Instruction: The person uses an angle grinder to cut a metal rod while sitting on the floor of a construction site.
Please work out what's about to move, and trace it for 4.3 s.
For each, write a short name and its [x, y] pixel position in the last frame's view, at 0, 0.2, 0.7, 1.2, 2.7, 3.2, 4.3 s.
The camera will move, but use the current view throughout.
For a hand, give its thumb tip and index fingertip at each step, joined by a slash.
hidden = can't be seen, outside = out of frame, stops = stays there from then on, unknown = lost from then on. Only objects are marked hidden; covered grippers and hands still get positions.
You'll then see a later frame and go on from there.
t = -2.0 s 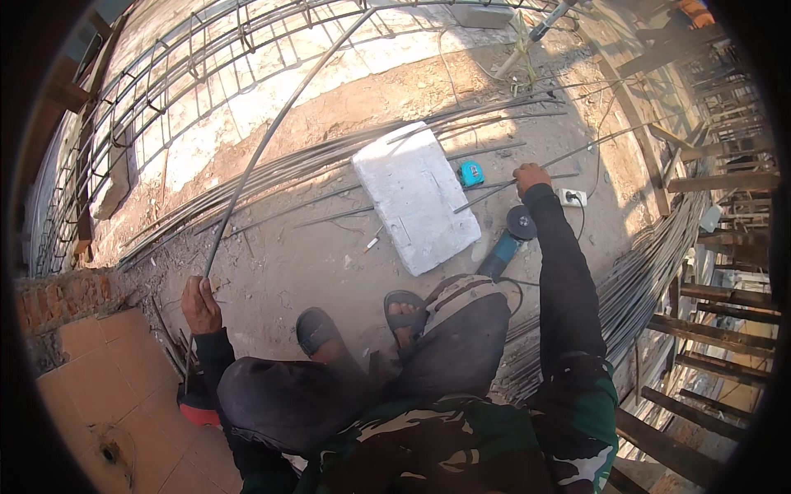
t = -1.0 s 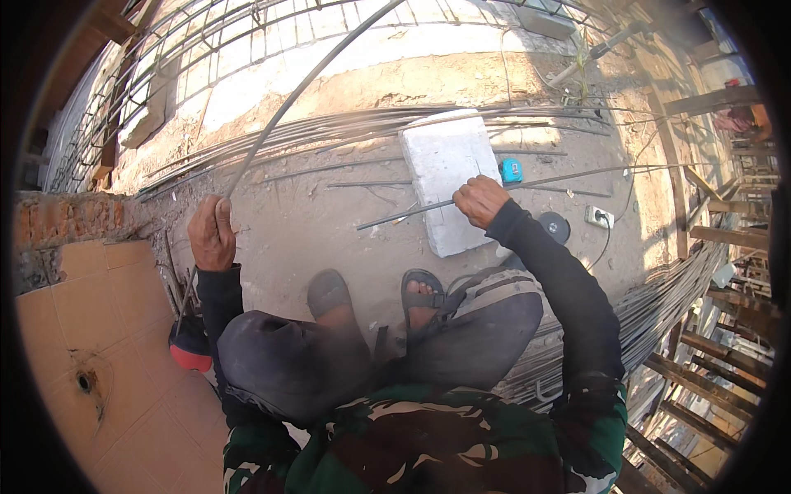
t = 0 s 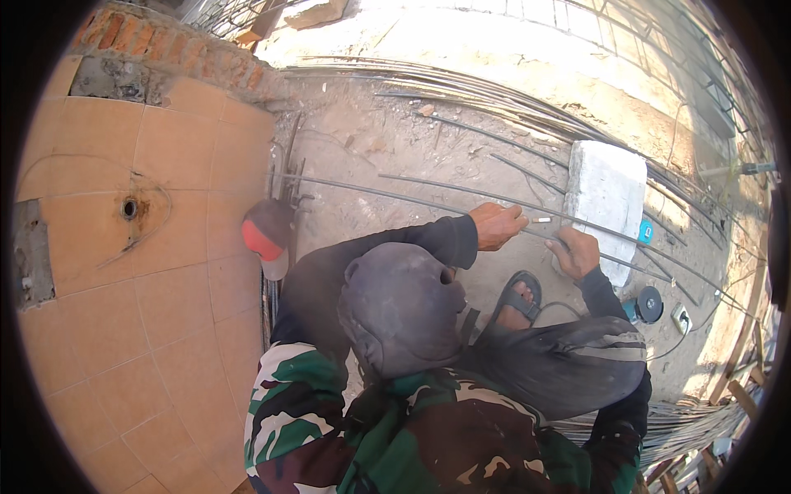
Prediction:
short steel rebar rod: [476, 216] [517, 220] [542, 224] [521, 208] [531, 213] [503, 195] [461, 185]
long steel rebar rod: [581, 222] [581, 222] [607, 231] [580, 226] [590, 229] [571, 215] [533, 202]
left hand: [516, 233]/[514, 222] [504, 220]/[504, 211] [509, 220]/[513, 216] [528, 216]/[535, 207] [534, 214]/[519, 211] [505, 198]/[483, 190] [404, 165]/[386, 175]
right hand: [550, 244]/[558, 236] [568, 246]/[577, 243] [595, 243]/[599, 236] [603, 244]/[610, 231] [635, 251]/[642, 244] [623, 237]/[624, 225] [556, 185]/[560, 176]

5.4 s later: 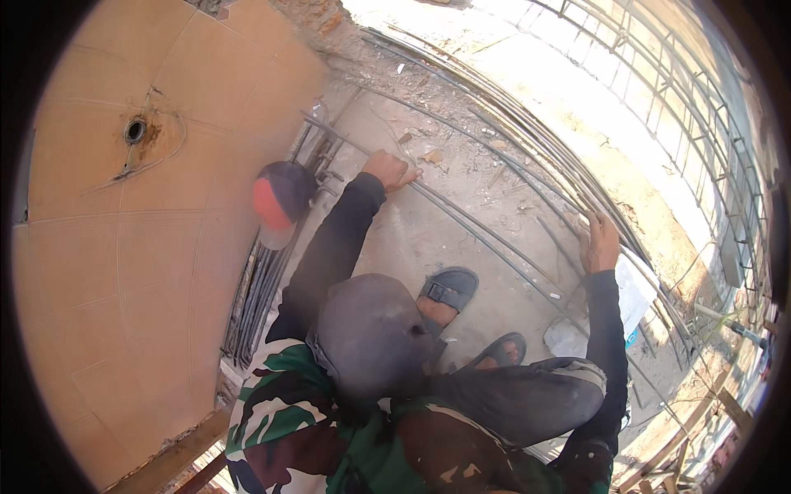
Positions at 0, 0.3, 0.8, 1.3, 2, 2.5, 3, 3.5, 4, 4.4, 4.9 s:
short steel rebar rod: [457, 210] [444, 221] [438, 216] [433, 236] [490, 268] [552, 225] [524, 186] [516, 184] [508, 174] [543, 206] [519, 200]
long steel rebar rod: [519, 272] [514, 274] [509, 268] [501, 282] [559, 318] [516, 304] stops
long steel rebar rod: [519, 167] [538, 183] [538, 183] [538, 183] [538, 183] [538, 183] [538, 183] [544, 198] [548, 200] [569, 224] [556, 225]
left hand: [419, 173]/[394, 177] [406, 182]/[388, 183] [378, 174]/[378, 177] [364, 192]/[369, 195] [332, 144]/[341, 151] [434, 137]/[435, 142] [439, 124]/[448, 124] [439, 133]/[451, 133] [393, 108]/[407, 108] [372, 106]/[382, 104] [384, 121]/[386, 120]
right hand: [581, 226]/[588, 218] [525, 283]/[534, 281] [525, 275]/[531, 278] [513, 286]/[518, 288] [529, 310]/[533, 293] [591, 261]/[591, 249] [590, 242]/[594, 223] [601, 242]/[602, 236] [594, 242]/[599, 239] [582, 239]/[589, 231] [580, 242]/[586, 236]

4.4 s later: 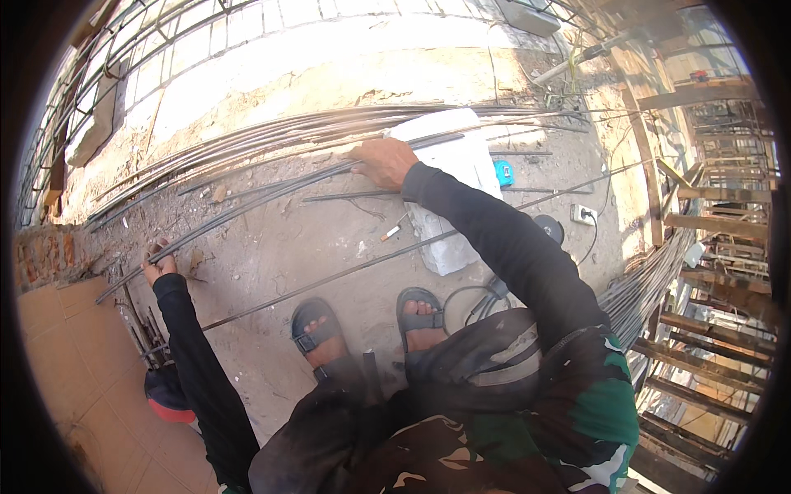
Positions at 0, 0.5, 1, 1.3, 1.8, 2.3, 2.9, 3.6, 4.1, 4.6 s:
short steel rebar rod: [309, 180] [285, 203] [246, 218] [249, 209] [253, 207] [266, 215] [299, 197] [311, 192] [319, 186] [323, 180]
long steel rebar rod: [358, 161] [345, 176] [309, 186] [312, 179] [314, 178] [331, 186] [350, 174] [357, 171] [357, 172] [361, 163]
left hand: [144, 259]/[148, 250] [161, 260]/[160, 258] [160, 261]/[163, 254] [156, 256]/[163, 246] [181, 246]/[160, 245] [200, 249]/[190, 247] [213, 242]/[200, 238] [296, 206]/[288, 193] [295, 204]/[286, 198] [319, 189]/[307, 186]
right hand: [356, 170]/[356, 156] [359, 173]/[360, 162] [363, 169]/[371, 160] [360, 161]/[372, 156] [361, 164]/[369, 156] [362, 170]/[375, 165] [349, 183]/[368, 169] [349, 184]/[365, 170] [353, 185]/[362, 171] [350, 183]/[356, 169]

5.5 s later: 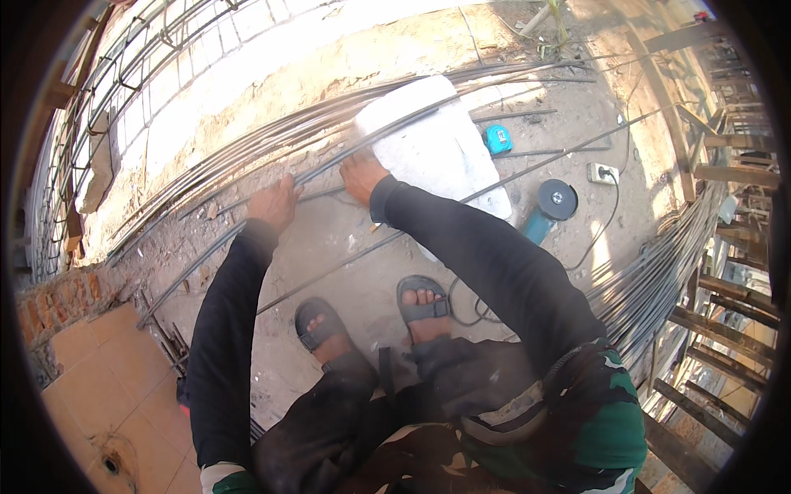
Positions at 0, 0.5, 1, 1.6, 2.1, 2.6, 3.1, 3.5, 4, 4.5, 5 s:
short steel rebar rod: [303, 180] [309, 176] [309, 171] [254, 214] [260, 209] [255, 207] [280, 184] [282, 179] [305, 166] [263, 197] [263, 197]
long steel rebar rod: [346, 152] [354, 149] [354, 140] [351, 148] [351, 147] [348, 148] [361, 137] [334, 143] [347, 124] [339, 145] [339, 145]
teal angle grinder: [543, 219] [543, 219] [543, 219] [543, 219] [543, 219] [543, 219] [543, 219] [543, 219] [533, 227] [563, 236] [580, 109]
white concrete block: [433, 158] [452, 152] stops
left hand: [300, 189]/[286, 190] [301, 189]/[288, 189] [303, 183]/[290, 183] [310, 184]/[298, 171] [312, 184]/[298, 168] [274, 191]/[271, 188] [272, 187]/[264, 187] [263, 204]/[246, 197] [287, 184]/[279, 153] [385, 233]/[391, 196] [554, 241]/[532, 146]
right hand: [351, 179]/[351, 168] [373, 182]/[372, 178] [388, 182]/[390, 176] [389, 181]/[390, 175] [390, 184]/[389, 176] [371, 140]/[358, 128] [372, 144]/[357, 124] [423, 197]/[425, 183] [522, 232]/[534, 240] [547, 240]/[544, 238] [557, 135]/[576, 114]

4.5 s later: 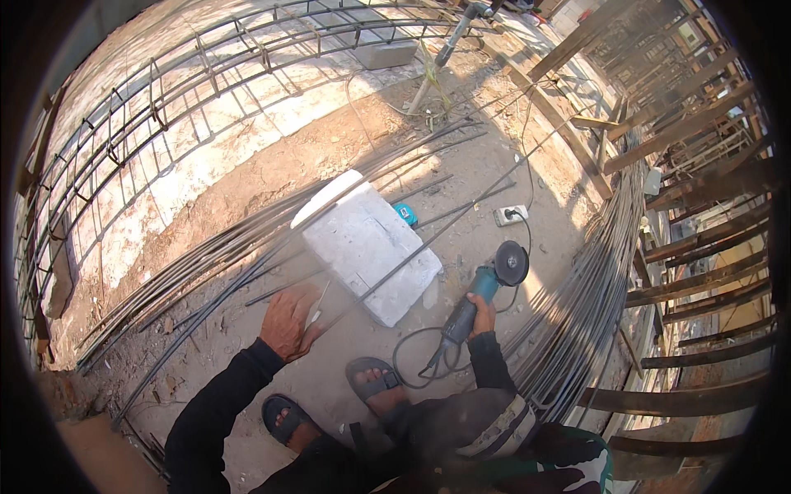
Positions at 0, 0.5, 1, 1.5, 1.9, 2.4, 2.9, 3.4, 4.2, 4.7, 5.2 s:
short steel rebar rod: [235, 284] [235, 284] [235, 284] [235, 284] [235, 284] [235, 284] [201, 322] [200, 321] [195, 324] [194, 327] [189, 334]
long steel rebar rod: [272, 251] [272, 251] [272, 251] [272, 251] [272, 251] [272, 251] [289, 239] [289, 241] stops
teal angle grinder: [486, 285] [440, 182] [340, 222] [410, 253] [412, 243] [408, 236] [399, 208] [397, 208] [393, 199] stops
left hand: [321, 327]/[318, 294] [451, 295]/[416, 225] [361, 324]/[341, 254] [414, 335]/[407, 305] [423, 322]/[409, 296] [423, 310]/[392, 292] [266, 254]/[256, 257] [269, 257]/[260, 272] [274, 257]/[262, 267] stops
right hand: [472, 294]/[470, 293] [428, 211]/[448, 184] [378, 187]/[318, 204] [448, 232]/[392, 235] [443, 225]/[399, 234] [394, 237]/[405, 216] [392, 225]/[395, 185] [388, 224]/[390, 182] [387, 217]/[387, 177] [392, 220]/[388, 178] [393, 220]/[388, 183]

